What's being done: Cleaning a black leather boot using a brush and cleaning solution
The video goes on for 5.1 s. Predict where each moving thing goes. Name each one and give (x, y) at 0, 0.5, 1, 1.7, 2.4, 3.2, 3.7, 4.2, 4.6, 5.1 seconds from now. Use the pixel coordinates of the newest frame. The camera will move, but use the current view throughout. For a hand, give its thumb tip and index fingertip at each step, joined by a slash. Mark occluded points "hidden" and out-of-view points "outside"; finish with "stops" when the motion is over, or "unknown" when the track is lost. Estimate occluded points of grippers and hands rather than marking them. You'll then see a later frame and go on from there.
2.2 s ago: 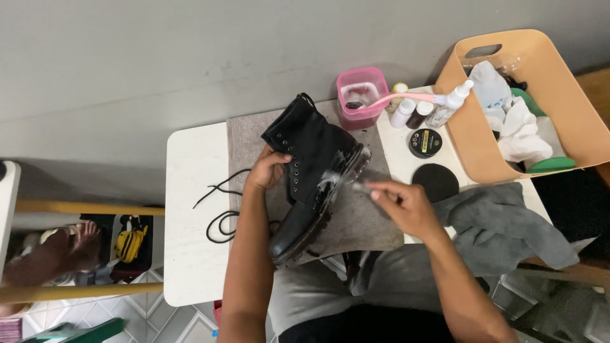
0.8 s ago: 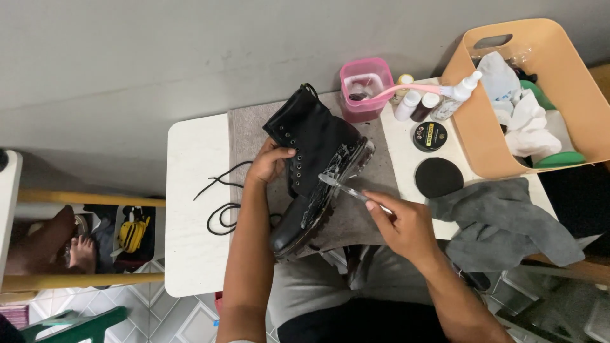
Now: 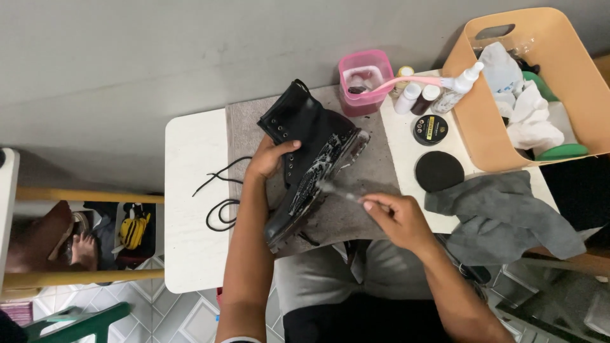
black leather boot: (311, 158) (309, 159) (306, 157) (294, 155) (273, 145) (281, 129) (278, 126) (277, 128) (276, 128) (272, 129)
clear toothbrush: (353, 197) (345, 206) (332, 217) (343, 195) (355, 188) (334, 155) (332, 171) (328, 160) (374, 102) (373, 88)
left hand: (302, 146)/(293, 118) (302, 149)/(293, 121) (300, 149)/(293, 124) (288, 143)/(277, 120) (253, 128)/(257, 119) (268, 118)/(256, 101) (266, 111)/(253, 98) (261, 109)/(252, 100) (258, 107)/(249, 102) (256, 104)/(245, 102)
right hand: (366, 206)/(361, 202) (361, 213)/(356, 215) (348, 219)/(345, 220) (362, 201)/(353, 201) (368, 199)/(364, 215) (348, 155)/(348, 165) (342, 165)/(342, 175) (343, 159)/(341, 168) (396, 117)/(385, 97) (380, 97)/(379, 93)

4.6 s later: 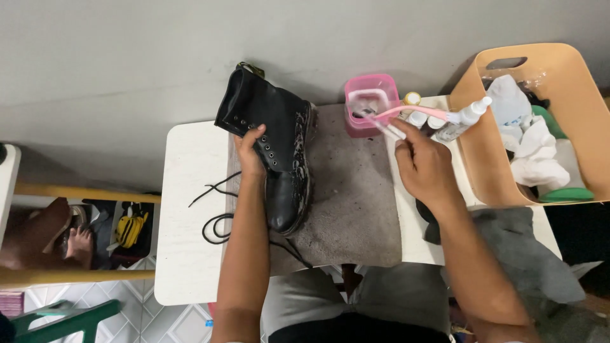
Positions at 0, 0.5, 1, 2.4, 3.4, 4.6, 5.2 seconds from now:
clear toothbrush: (381, 127) (381, 110) (381, 104) (328, 187) (333, 192) (338, 170) (339, 158)
left hand: (263, 121)/(254, 115) (261, 117)/(251, 114) (261, 119)/(252, 117) (268, 136)/(277, 122) (274, 127)/(269, 111) (268, 133)/(270, 121) (266, 132)/(272, 120)
right hand: (402, 144)/(393, 122) (388, 120)/(387, 116) (404, 125)/(393, 112) (341, 181)/(340, 188) (343, 184)/(342, 190) (348, 165)/(348, 176) (354, 157)/(350, 168)

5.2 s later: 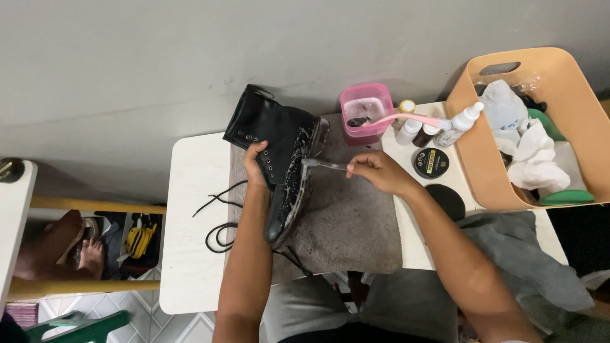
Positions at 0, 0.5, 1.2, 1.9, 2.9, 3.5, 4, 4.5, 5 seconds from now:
black leather boot: (283, 158) (285, 156) (291, 157) (289, 158) (291, 157) (296, 157) (292, 161) stops
clear toothbrush: (336, 167) (334, 162) (374, 126) (367, 128) stops
white spray bottle: (458, 125) (458, 125) (458, 125) (461, 119) (363, 197) (340, 155) (337, 146) (343, 179) (375, 159)
left hand: (266, 143)/(273, 132) (269, 143)/(272, 131) (276, 136)/(271, 126) (273, 135)/(268, 129) (256, 122)/(266, 118) (256, 130)/(275, 135) (250, 130)/(270, 133) (254, 133)/(270, 137) (250, 126)/(262, 135)
right hand: (351, 165)/(348, 176) (348, 164)/(345, 172) (375, 133)/(383, 117) (456, 119)/(478, 108) (359, 193)/(368, 162) (334, 155)/(330, 134) (334, 147)/(328, 123) (338, 180)/(334, 159) (367, 159)/(370, 133)

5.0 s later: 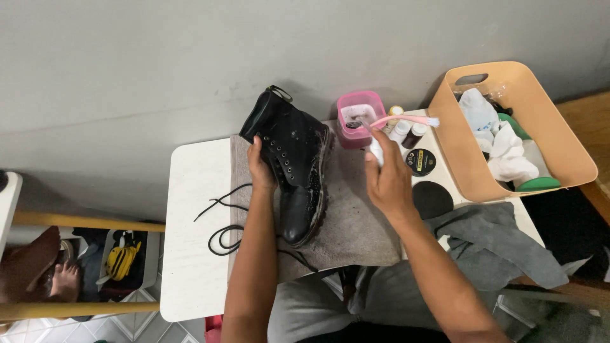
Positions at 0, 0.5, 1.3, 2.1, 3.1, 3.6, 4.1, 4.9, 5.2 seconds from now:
black leather boot: (296, 161) (288, 158) (290, 159) (291, 161) (290, 162) (296, 162) (300, 162) (308, 172) (310, 173)
clear toothbrush: (365, 126) (365, 126) (365, 126) (381, 127) (334, 158) (335, 169) (340, 150) (347, 157) (345, 175)
white spray bottle: (376, 152) (485, 118) (442, 126) stops
left hand: (257, 127)/(267, 137) (245, 137)/(264, 122) (245, 131)/(263, 121) (247, 133)/(267, 124) (245, 133)/(265, 124) (262, 134)/(273, 129) (271, 135)/(284, 133) (287, 148)/(290, 142) (290, 149)/(292, 140)
right hand: (370, 152)/(371, 129) (492, 114)/(504, 101) (456, 131)/(477, 107) (389, 145)/(387, 135) (351, 156)/(349, 164) (350, 163)/(349, 172) (357, 152)/(354, 160) (364, 157)/(363, 162) (359, 169)/(357, 176)

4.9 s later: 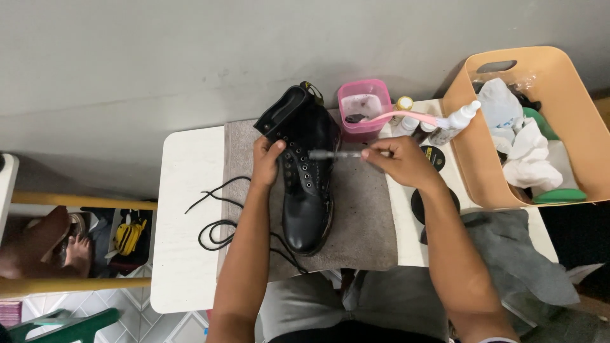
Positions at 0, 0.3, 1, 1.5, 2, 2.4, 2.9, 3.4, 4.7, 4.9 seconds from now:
black leather boot: (306, 165) (308, 166) (308, 168) (309, 168) (302, 165) (294, 160) (282, 156) stops
clear toothbrush: (346, 154) (342, 175) (342, 182) (336, 166) (346, 182) (336, 180) (332, 147) (326, 180) (339, 153) (336, 150)
left hand: (284, 139)/(289, 131) (286, 140)/(290, 129) (290, 140)/(290, 128) (290, 143)/(289, 130) (277, 138)/(274, 130) (263, 132)/(272, 128) (244, 134)/(259, 122) (242, 134)/(253, 125) stops
right hand: (365, 155)/(364, 159) (359, 168)/(356, 175) (358, 172)/(356, 177) (356, 163)/(355, 169) (361, 175)/(361, 183) (352, 171)/(353, 184) (350, 153)/(348, 167) (341, 174)/(343, 187) (356, 157)/(358, 170) (353, 156)/(355, 170)

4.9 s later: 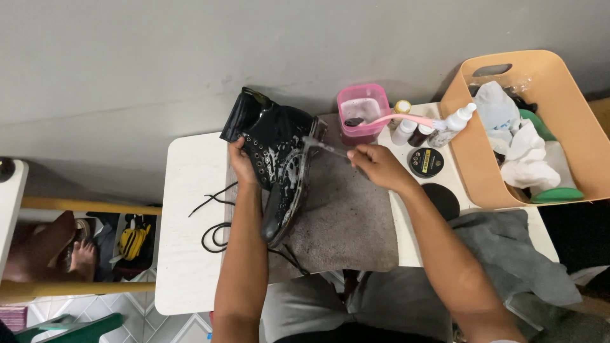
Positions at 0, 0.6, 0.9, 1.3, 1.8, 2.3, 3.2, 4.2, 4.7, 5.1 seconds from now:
black leather boot: (279, 160) (284, 164) (283, 164) (283, 163) (285, 164) (285, 164) (292, 165) (288, 165) stops
clear toothbrush: (335, 151) (333, 156) (345, 151) (343, 157) (345, 145) (338, 162) (370, 112) (332, 152) (330, 159) (329, 172)
left hand: (240, 135)/(250, 127) (244, 137)/(255, 134) (246, 134)/(263, 131) (243, 133)/(261, 126) (245, 135)/(264, 129) (245, 134)/(265, 128) (256, 132)/(276, 126) (248, 133)/(267, 126) stops
right hand: (352, 157)/(353, 170) (350, 156)/(354, 171) (363, 154)/(366, 170) (359, 156)/(365, 171) (361, 149)/(365, 167) (353, 159)/(358, 176) (378, 121)/(383, 125) (349, 159)/(341, 152) (347, 166)/(340, 160) (347, 175)/(338, 170)

